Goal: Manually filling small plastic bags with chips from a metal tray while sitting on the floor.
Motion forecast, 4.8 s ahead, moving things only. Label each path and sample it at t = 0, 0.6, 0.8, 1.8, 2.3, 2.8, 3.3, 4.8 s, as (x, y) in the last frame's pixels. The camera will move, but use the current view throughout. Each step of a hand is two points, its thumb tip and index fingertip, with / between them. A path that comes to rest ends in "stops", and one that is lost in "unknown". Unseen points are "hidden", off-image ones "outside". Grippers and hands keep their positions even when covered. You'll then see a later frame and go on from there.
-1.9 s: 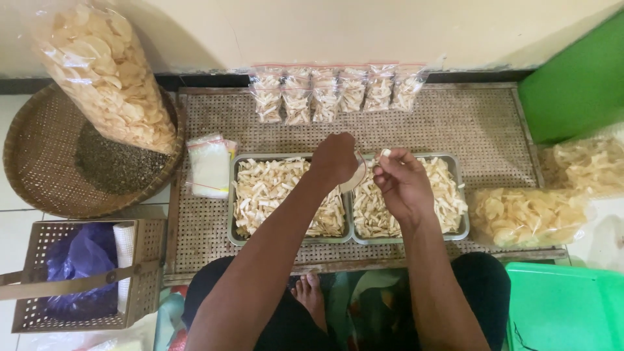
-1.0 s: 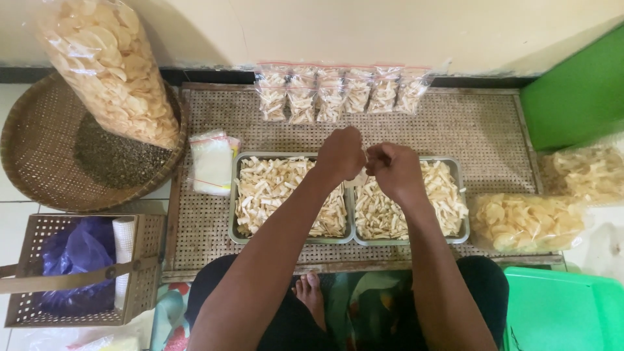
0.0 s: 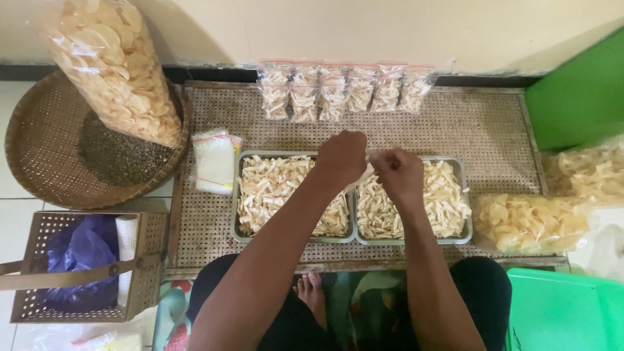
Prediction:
small clear zip bag: (363, 173) (373, 159) (375, 156) (367, 166) (373, 170) (365, 175) (370, 166) (358, 163)
pinch of pale chips: hidden hidden hidden (382, 199) (414, 153) (374, 157) hidden hidden
left hand: (356, 153)/(358, 159) (362, 144)/(367, 144) (365, 143)/(371, 141) (361, 150)/(366, 146) (367, 155)/(372, 150) (368, 152)/(371, 150) (358, 147)/(361, 154) (344, 143)/(350, 150)
right hand: (372, 156)/(378, 161) (361, 219)/(365, 197) (367, 216)/(368, 205) (382, 202)/(385, 198) (409, 148)/(420, 139) (377, 154)/(376, 150) (391, 156)/(387, 153) (378, 211)/(383, 222)

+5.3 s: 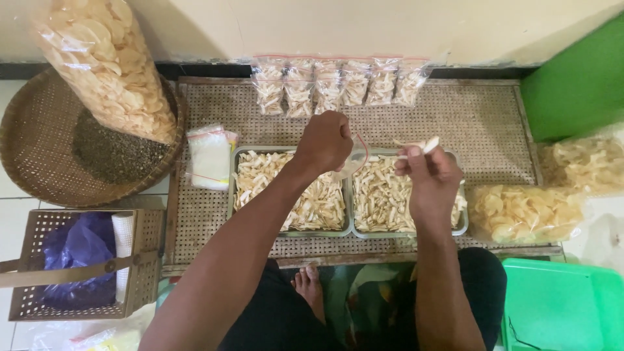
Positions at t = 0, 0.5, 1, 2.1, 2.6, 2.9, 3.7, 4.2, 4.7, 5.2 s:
pinch of pale chips: (422, 145) (361, 146) hidden hidden hidden hidden hidden hidden hidden hidden
pinch of pale chips: hidden hidden hidden hidden hidden hidden hidden hidden (392, 126) (364, 139)
right hand: (415, 146)/(406, 153) (364, 153)/(363, 150) (380, 143)/(379, 141) (382, 145)/(382, 151) (357, 229)/(366, 216) (355, 225)/(365, 219) (364, 222)/(367, 221) (380, 213)/(381, 211) (382, 141)/(391, 142) (365, 148)/(372, 144)

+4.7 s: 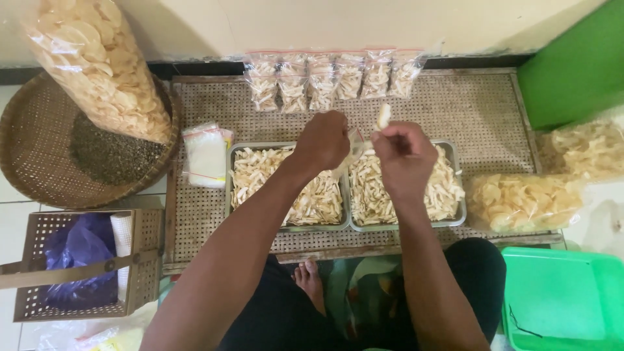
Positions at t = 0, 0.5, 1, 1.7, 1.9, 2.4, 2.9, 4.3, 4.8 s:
pinch of pale chips: (383, 117) (356, 131) (357, 147) hidden hidden hidden hidden hidden hidden
pinch of pale chips: hidden hidden hidden hidden hidden (377, 183) (362, 139) hidden hidden
right hand: (374, 132)/(383, 133) (358, 140)/(365, 136) (365, 148)/(361, 148) (353, 210)/(359, 195) (354, 208)/(359, 201) (376, 189)/(383, 189) (358, 144)/(361, 140) (357, 147)/(356, 139) (378, 139)/(376, 136)

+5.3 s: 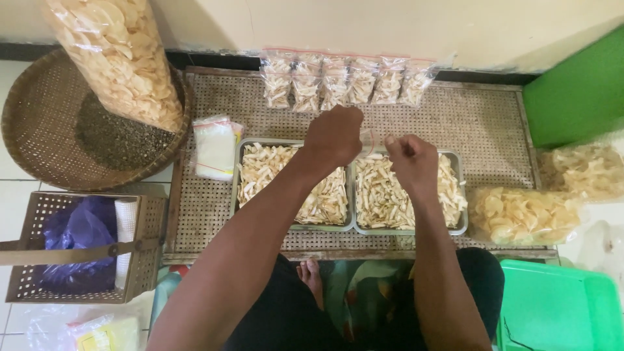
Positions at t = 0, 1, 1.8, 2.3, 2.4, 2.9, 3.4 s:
small clear zip bag: (369, 143) (364, 146) (371, 153) (371, 154) (372, 154) (376, 153) (378, 156)
pinch of pale chips: hidden hidden (412, 146) (384, 139) (385, 140) (384, 150) hidden
left hand: (351, 137)/(353, 139) (348, 135)/(351, 138) (356, 138)/(357, 144) (360, 136)/(359, 146) (361, 133)/(360, 144) (365, 139)/(365, 145) (369, 140)/(367, 146)
right hand: (393, 140)/(394, 153) (375, 202)/(374, 204) (424, 142)/(434, 143) (385, 151)/(390, 149) (387, 152)/(392, 150) (387, 157)/(390, 157) (398, 144)/(400, 145)

